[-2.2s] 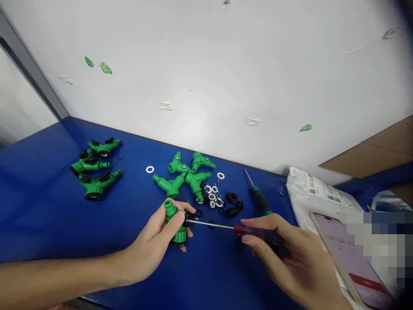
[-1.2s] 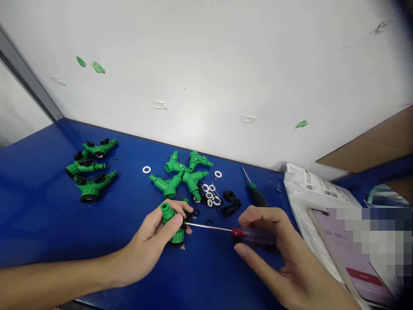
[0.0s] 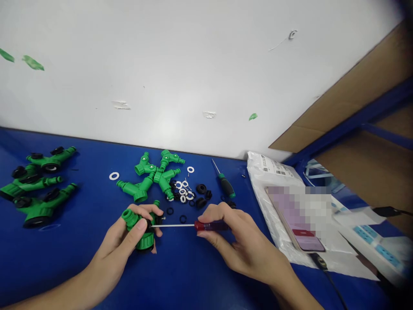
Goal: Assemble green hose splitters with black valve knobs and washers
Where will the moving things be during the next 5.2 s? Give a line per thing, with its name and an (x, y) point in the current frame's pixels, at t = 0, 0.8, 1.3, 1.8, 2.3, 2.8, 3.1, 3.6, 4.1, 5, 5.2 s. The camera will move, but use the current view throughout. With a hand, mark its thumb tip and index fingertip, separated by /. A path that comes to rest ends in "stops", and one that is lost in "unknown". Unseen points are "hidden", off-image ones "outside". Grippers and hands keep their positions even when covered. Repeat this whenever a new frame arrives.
green hose splitter with black knobs: (140, 229) (138, 221) (140, 217) (137, 217) (135, 219) (134, 220) (133, 218) (129, 218) stops
red and purple handled screwdriver: (200, 226) (210, 211) (215, 212) (214, 211) (213, 212) (204, 217) (202, 218) (197, 215) stops
left hand: (146, 215)/(151, 221) (160, 233)/(145, 211) (166, 222)/(149, 208) (163, 221)/(144, 212) (157, 220)/(142, 214) (157, 223)/(142, 216) (156, 220)/(141, 216) (152, 216)/(137, 215) stops
right hand: (200, 230)/(200, 228) (211, 213)/(211, 213) (214, 213)/(216, 215) (214, 211)/(217, 213) (213, 210)/(214, 214) (205, 216)/(205, 219) (201, 217)/(202, 218) (198, 217)/(197, 214) (197, 216)/(198, 220) (194, 217)/(192, 208) (194, 218)/(195, 220)

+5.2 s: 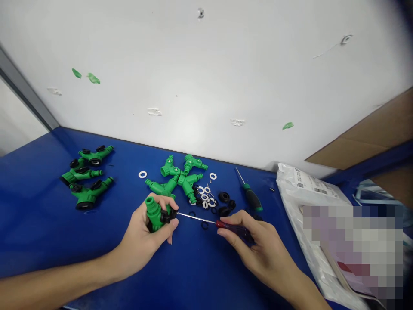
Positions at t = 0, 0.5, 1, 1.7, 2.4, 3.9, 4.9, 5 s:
red and purple handled screwdriver: (221, 225) (222, 228) (221, 227) (221, 227) (219, 229) (220, 234) (225, 237) (228, 233)
left hand: (177, 218)/(164, 215) (178, 219)/(165, 216) (177, 219)/(166, 216) (177, 220)/(165, 217) (178, 221)/(167, 217) (178, 222)/(167, 218) (182, 218)/(172, 209) (183, 217)/(174, 205)
right hand: (220, 227)/(220, 228) (220, 227)/(216, 219) (220, 229)/(222, 224) (222, 231)/(220, 219) (218, 231)/(217, 223) (218, 235)/(217, 231) (217, 237)/(219, 240) (222, 231)/(223, 234)

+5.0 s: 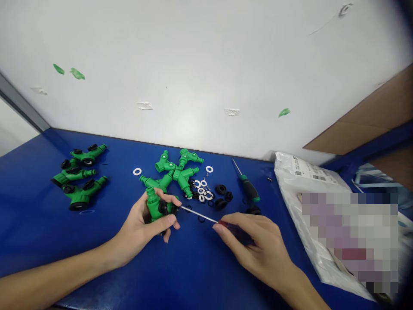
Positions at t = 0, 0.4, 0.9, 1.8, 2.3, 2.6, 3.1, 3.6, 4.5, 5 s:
green hose splitter with black knobs: (158, 208) (160, 209) (92, 200) (117, 210) (169, 244) (164, 245) (167, 258) (168, 261) (163, 237) (163, 224)
red and purple handled screwdriver: (223, 225) (233, 211) (238, 204) (251, 187) (231, 191) stops
small black O-ring: (201, 219) (201, 219) (201, 219) (201, 219) (198, 221) (196, 223) (191, 227) (192, 232) (175, 205) (167, 194)
small black O-ring: (188, 208) (188, 208) (188, 208) (188, 208) (188, 208) (188, 208) (188, 208) (188, 208) (194, 213) (198, 216)
left hand: (177, 212)/(168, 201) (176, 205)/(171, 199) (110, 190)/(91, 175) (129, 196)/(130, 184) (182, 232)/(186, 221) (177, 229)/(182, 221) (184, 245)/(188, 241) (183, 250)/(188, 246) (171, 213)/(176, 201) (167, 200)/(168, 192)
right hand: (217, 223)/(219, 226) (229, 208)/(231, 215) (235, 203)/(237, 209) (248, 184)/(253, 192) (204, 217)/(204, 225) (203, 214)/(200, 221) (198, 231)/(189, 236) (193, 241)/(192, 242) (197, 213)/(190, 213) (200, 217)/(200, 226)

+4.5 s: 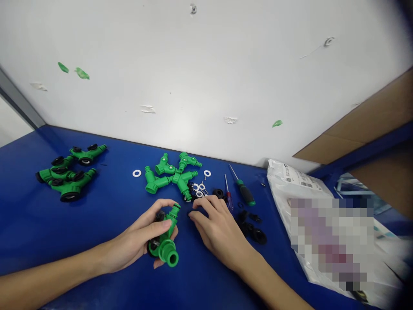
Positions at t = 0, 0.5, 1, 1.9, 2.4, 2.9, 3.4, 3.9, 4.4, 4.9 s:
green hose splitter with black knobs: (165, 239) (164, 226) (166, 227) (170, 236) (170, 239) (171, 252) (173, 240) (174, 236) (170, 227) (108, 164)
small black O-ring: (176, 208) (168, 197) (161, 197) (170, 205) (172, 207) (179, 217) (171, 207) (169, 206) (159, 200) hidden
small black O-ring: (194, 215) (199, 218) (188, 234) (189, 243) (189, 253) (189, 265) (195, 250) (201, 243) (198, 227) hidden
left hand: (174, 215)/(176, 204) (169, 202)/(169, 194) (167, 206)/(162, 194) (172, 211)/(171, 203) (175, 213)/(175, 207) (180, 222)/(178, 215) (175, 219)/(176, 205) (182, 260)/(174, 203) (178, 240)/(166, 197) (125, 167)/(112, 169)
right hand: (196, 216)/(189, 216) (201, 219)/(201, 228) (193, 239)/(187, 231) (189, 251)/(183, 237) (192, 257)/(178, 239) (193, 268)/(181, 254) (193, 259)/(190, 245) (195, 254)/(199, 247) (197, 230)/(197, 231) (203, 222)/(196, 226)

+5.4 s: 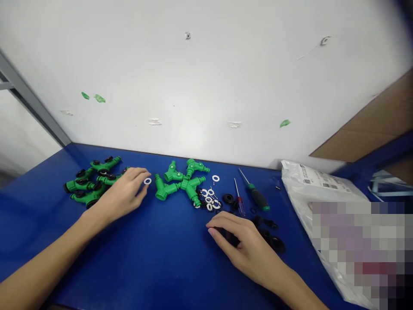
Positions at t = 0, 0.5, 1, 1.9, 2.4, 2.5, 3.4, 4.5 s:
green hose splitter body: (164, 189) (164, 189) (164, 189) (167, 194) (192, 240) (194, 245) (195, 248) (196, 244)
white washer: (147, 181) (144, 185) (172, 214) (212, 227) (210, 235) (207, 238) (205, 241) (203, 241)
left hand: (148, 184)/(152, 176) (147, 185)/(152, 182) (178, 214)/(176, 214) (156, 196)/(173, 188) (194, 247)/(206, 231) (200, 253)/(213, 244) (200, 253)/(210, 249) (198, 253)/(204, 247)
right hand: (211, 228)/(205, 232) (213, 227)/(205, 231) (207, 232)/(200, 233) (210, 231)/(216, 236) (209, 247)/(207, 235) (211, 251)/(205, 242) (208, 257)/(203, 247) (207, 253)/(201, 241)

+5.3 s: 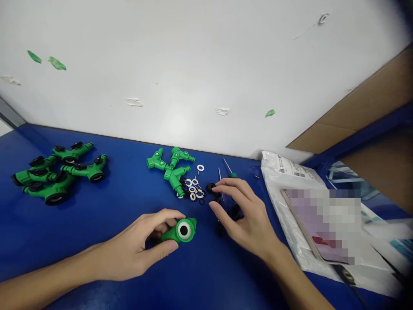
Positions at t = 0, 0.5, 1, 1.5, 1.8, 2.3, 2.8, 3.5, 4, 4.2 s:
green hose splitter body: (179, 232) (177, 229) (179, 241) (182, 251) (176, 266) (175, 255) (174, 253) (175, 251) (174, 254) (173, 255)
white washer: (184, 230) (182, 226) (183, 240) (184, 259) (185, 273) hidden hidden hidden hidden hidden
black threaded adapter ring: (212, 203) (209, 205) (195, 243) (192, 240) (183, 245) (186, 247) (187, 244) (187, 243) (186, 249) (186, 248)
left hand: (177, 242)/(187, 221) (175, 236)/(184, 218) (179, 247)/(192, 243) (181, 250)/(186, 256) (183, 289)/(177, 273) (181, 284)/(184, 256) (185, 271)/(181, 261) (184, 263)/(183, 256) (184, 275)/(177, 268) (183, 273)/(176, 269)
right hand: (214, 202)/(212, 191) (209, 213)/(200, 196) (193, 265)/(183, 235) (192, 260)/(185, 240) (189, 258)/(182, 250) (188, 258)/(174, 231) (183, 261)/(190, 243) (204, 228)/(190, 230) (185, 274)/(172, 242) (182, 261)/(185, 246)

